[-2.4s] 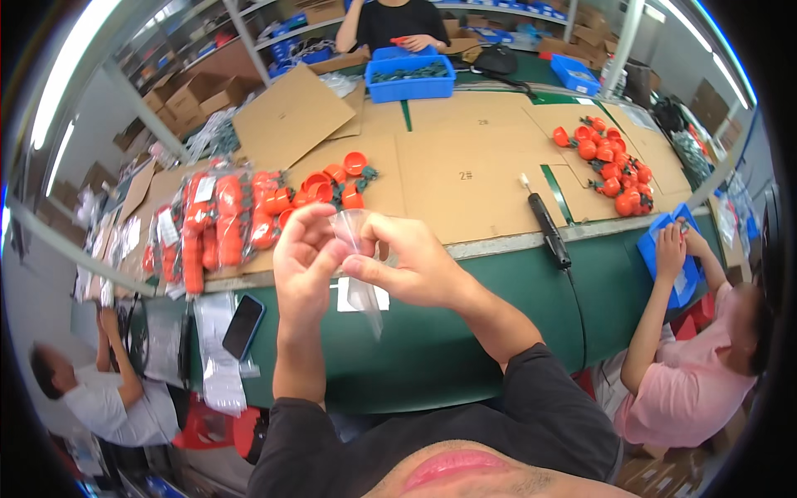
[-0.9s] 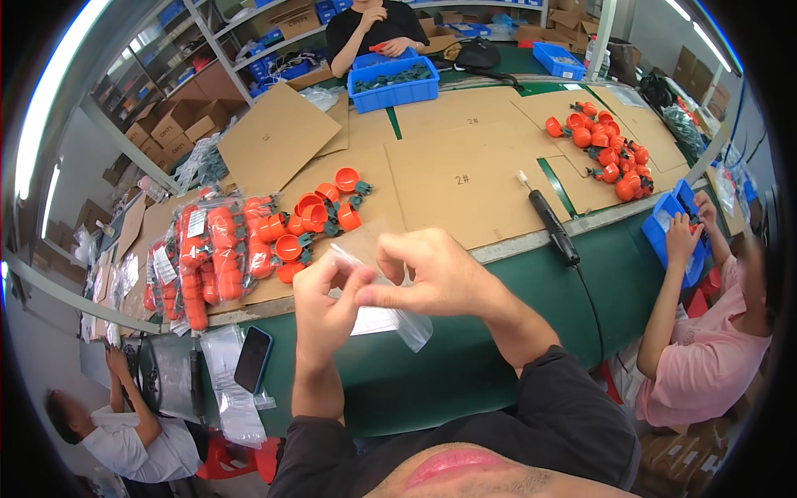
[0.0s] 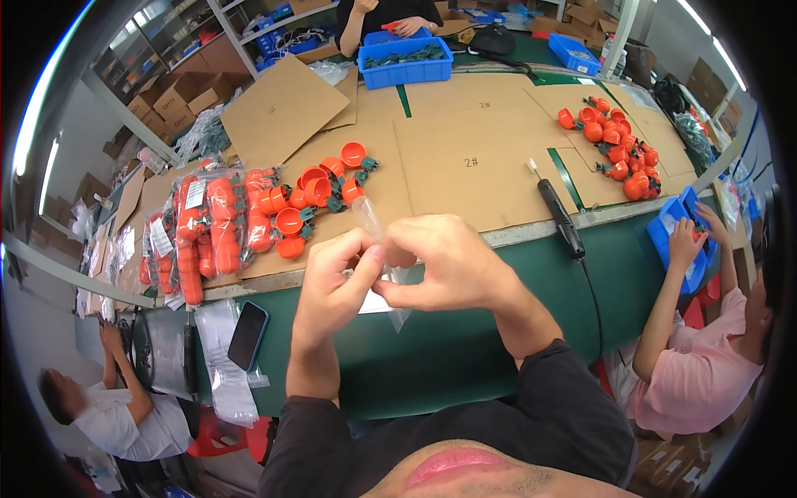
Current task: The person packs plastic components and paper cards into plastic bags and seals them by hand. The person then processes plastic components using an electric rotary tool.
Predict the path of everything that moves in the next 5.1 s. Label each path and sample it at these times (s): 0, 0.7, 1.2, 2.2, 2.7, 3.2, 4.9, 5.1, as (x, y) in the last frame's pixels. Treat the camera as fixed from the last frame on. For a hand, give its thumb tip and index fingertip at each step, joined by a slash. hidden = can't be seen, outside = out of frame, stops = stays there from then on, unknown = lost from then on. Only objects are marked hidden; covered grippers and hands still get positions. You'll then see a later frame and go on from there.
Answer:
clear plastic bag: (381, 255) (383, 252) (379, 224) (386, 203) (380, 207) (366, 209) (341, 182) (347, 184)
left hand: (378, 251)/(379, 263) (379, 249)/(368, 260) (387, 261)/(380, 258) (365, 240)/(362, 252) (370, 238)/(363, 248) (357, 231)/(353, 242) (377, 238)/(367, 224) (394, 228)/(382, 205)
right hand: (389, 273)/(401, 263) (392, 255)/(402, 257) (385, 251)/(396, 251) (382, 240)/(401, 243) (382, 239)/(400, 245) (376, 232)/(395, 230) (366, 183)/(348, 167) (397, 171)/(363, 166)

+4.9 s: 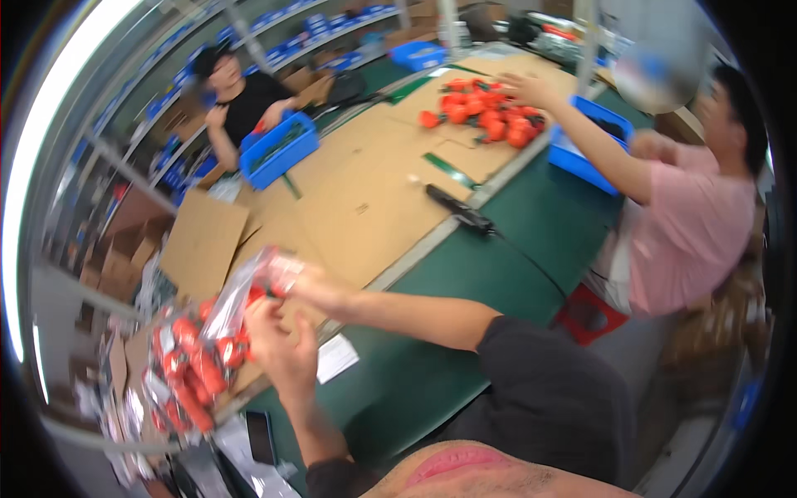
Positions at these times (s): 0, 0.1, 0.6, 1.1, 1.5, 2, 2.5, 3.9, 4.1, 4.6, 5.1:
clear plastic bag: (247, 289) (253, 288) (279, 275) (307, 266) (317, 255) (317, 260) (315, 259) (347, 230) (364, 240) (316, 314) (256, 346)
left hand: (291, 317)/(277, 311) (300, 303)/(280, 291) (310, 308)/(304, 304) (311, 303)/(307, 309) (339, 310)/(330, 319) (322, 305)/(317, 317) (325, 308)/(317, 314) (393, 315)/(382, 323) (427, 328)/(411, 331) (255, 312)/(274, 274) (174, 365)/(182, 331)
right hand: (264, 281)/(251, 274) (285, 259)/(262, 268) (290, 256)/(274, 261) (298, 248)/(281, 254) (309, 232)/(293, 229) (309, 231)/(295, 232) (304, 234)/(292, 235) (341, 177)/(305, 181) (345, 174)/(319, 171) (279, 328)/(257, 307) (302, 337)/(265, 342)

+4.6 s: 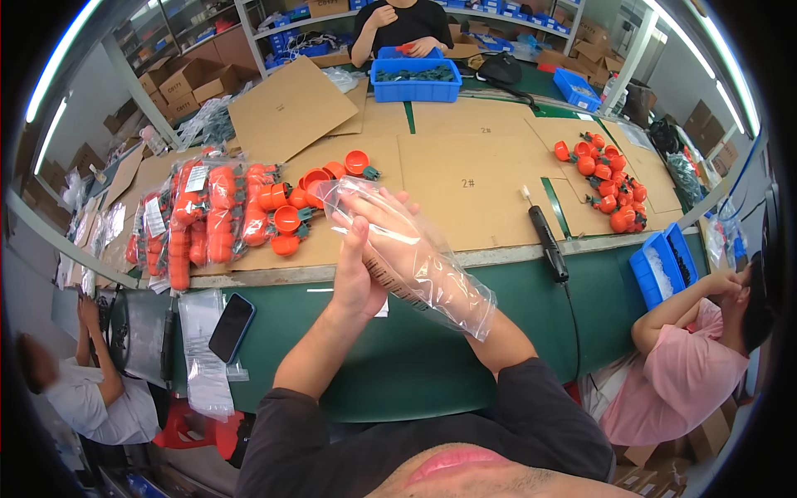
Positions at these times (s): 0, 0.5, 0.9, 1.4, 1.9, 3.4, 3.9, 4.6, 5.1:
clear plastic bag: (405, 255) (319, 246) (282, 218) (212, 229) (172, 241) (219, 217) (329, 142) (391, 121) (410, 222)
red plastic cup with dark valve: (353, 200) (353, 200) (356, 196) (360, 191) (363, 188) (277, 234) (349, 180) (394, 161) (382, 158)
left hand: (353, 215)/(382, 188) (204, 210)/(237, 180) (219, 217)/(266, 167) (174, 225)/(196, 197) (125, 269)/(143, 229) (197, 230)/(218, 157) (299, 233)/(255, 157) (353, 222)/(353, 214) (442, 327)/(454, 318)
right hand: (354, 244)/(345, 208) (372, 267)/(340, 250) (324, 250)/(290, 230) (323, 234)/(300, 227) (368, 210)/(362, 190) (316, 262)/(302, 246) (337, 218)/(334, 196) (370, 184)/(376, 158) (388, 164)/(370, 157)

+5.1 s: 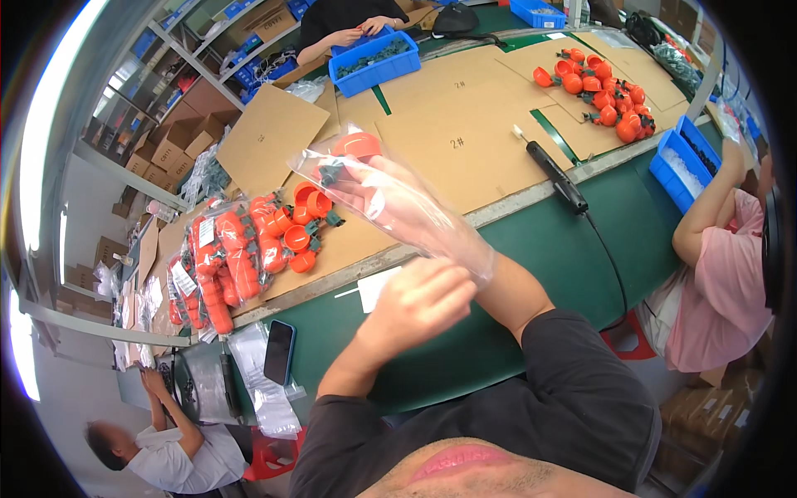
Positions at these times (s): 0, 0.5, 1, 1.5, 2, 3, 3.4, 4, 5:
clear plastic bag: (392, 205) (387, 245) (195, 244) (260, 181) (382, 225) (414, 265) (399, 271) (368, 275) (412, 284)
red plastic cup with dark valve: (354, 152) (305, 224) (201, 265) (227, 250) (313, 227) (362, 270) (353, 270) (331, 278) (337, 265)
red plastic cup with dark valve: (320, 204) (320, 204) (320, 204) (358, 168) (455, 210) (458, 258) (435, 262) (375, 263) (354, 278)
left hand: (459, 298)/(466, 287) (308, 232)/(281, 196) (183, 276)/(186, 256) (204, 248)/(209, 236) (319, 216)/(306, 203) (477, 294)/(458, 288) (463, 294)/(456, 294) (433, 302)/(426, 301) (341, 271)/(334, 249)
right hand: (354, 158)/(337, 157) (327, 259)/(306, 215) (351, 201)/(341, 190) (369, 181)/(363, 175) (472, 245)/(465, 226) (467, 272)/(471, 274) (453, 275)/(443, 273) (395, 274)/(385, 263) (359, 295)/(359, 286)

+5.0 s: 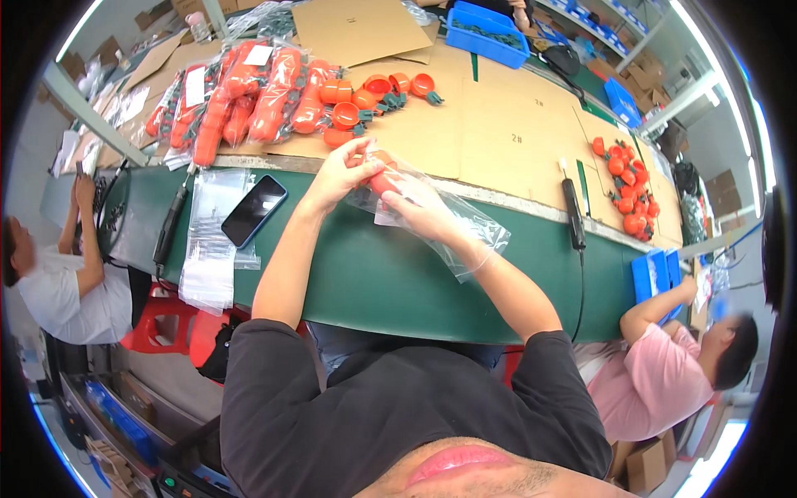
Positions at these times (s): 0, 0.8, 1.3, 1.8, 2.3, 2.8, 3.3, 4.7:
clear plastic bag: (430, 214) (335, 147) (343, 149) (345, 153) (465, 247) (520, 258) (490, 231) (519, 266)
red plastic cup with dark valve: (370, 159) (261, 145) (273, 147) (279, 149) (415, 205) (515, 214) (487, 198) (498, 218)
red plastic cup with dark valve: (384, 178) (283, 138) (297, 141) (302, 146) (432, 219) (517, 226) (491, 210) (503, 231)
red plastic cup with dark valve: (345, 116) (345, 116) (345, 116) (435, 126) (484, 252) (520, 250) (487, 240) (515, 247)
red plastic cup with dark valve: (337, 137) (337, 137) (368, 149) (351, 180) (351, 180) (351, 180) (351, 180) (500, 353)
left hand: (376, 165)/(372, 145) (270, 137)/(279, 124) (268, 149)/(277, 138) (286, 142)/(294, 134) (414, 212)/(406, 187) (505, 242)/(492, 213) (503, 297)/(500, 292) (489, 347)/(510, 349)
right hand: (380, 195)/(377, 189) (401, 130)/(391, 117) (361, 144)/(347, 126) (446, 147)/(440, 134) (487, 269)/(483, 257) (516, 262)/(510, 263) (489, 262)/(485, 252) (512, 373)/(527, 328)

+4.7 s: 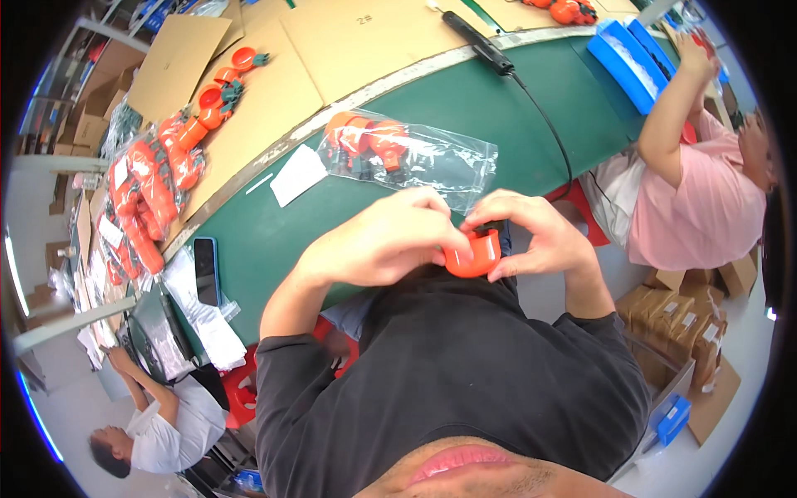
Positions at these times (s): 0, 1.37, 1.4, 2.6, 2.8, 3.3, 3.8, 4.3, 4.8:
clear plastic bag: (408, 156) (398, 154) (397, 153) (394, 181) (398, 179) (405, 178) (399, 168) (396, 169) (396, 156)
red plastic cup with dark valve: (341, 129) (353, 134) (351, 133) hidden hidden hidden hidden hidden (323, 146)
red plastic cup with dark valve: (359, 136) hidden hidden (329, 160) (338, 157) hidden hidden hidden hidden
red plastic cup with dark valve: (387, 141) (377, 141) (375, 139) (366, 161) (375, 158) (374, 153) (371, 148) (368, 150) hidden
red plastic cup with dark valve: (472, 254) (435, 163) (438, 158) (413, 170) (418, 170) (411, 175) (417, 163) (409, 157) (410, 148)
left hand: (436, 266)/(457, 258) (377, 136)/(355, 115) (376, 136)/(354, 115) (364, 164)/(370, 129) (359, 172)/(367, 131) (378, 177)/(383, 135) (372, 163)/(382, 129) (368, 169)/(380, 132) (404, 171)/(407, 127)
right hand: (491, 276)/(474, 216) (437, 174)/(421, 164) (438, 168)/(423, 160) (404, 174)/(392, 160) (406, 187)/(399, 169) (400, 193)/(390, 176) (413, 169)/(400, 159) (404, 170)/(404, 170) (422, 170)/(414, 149)

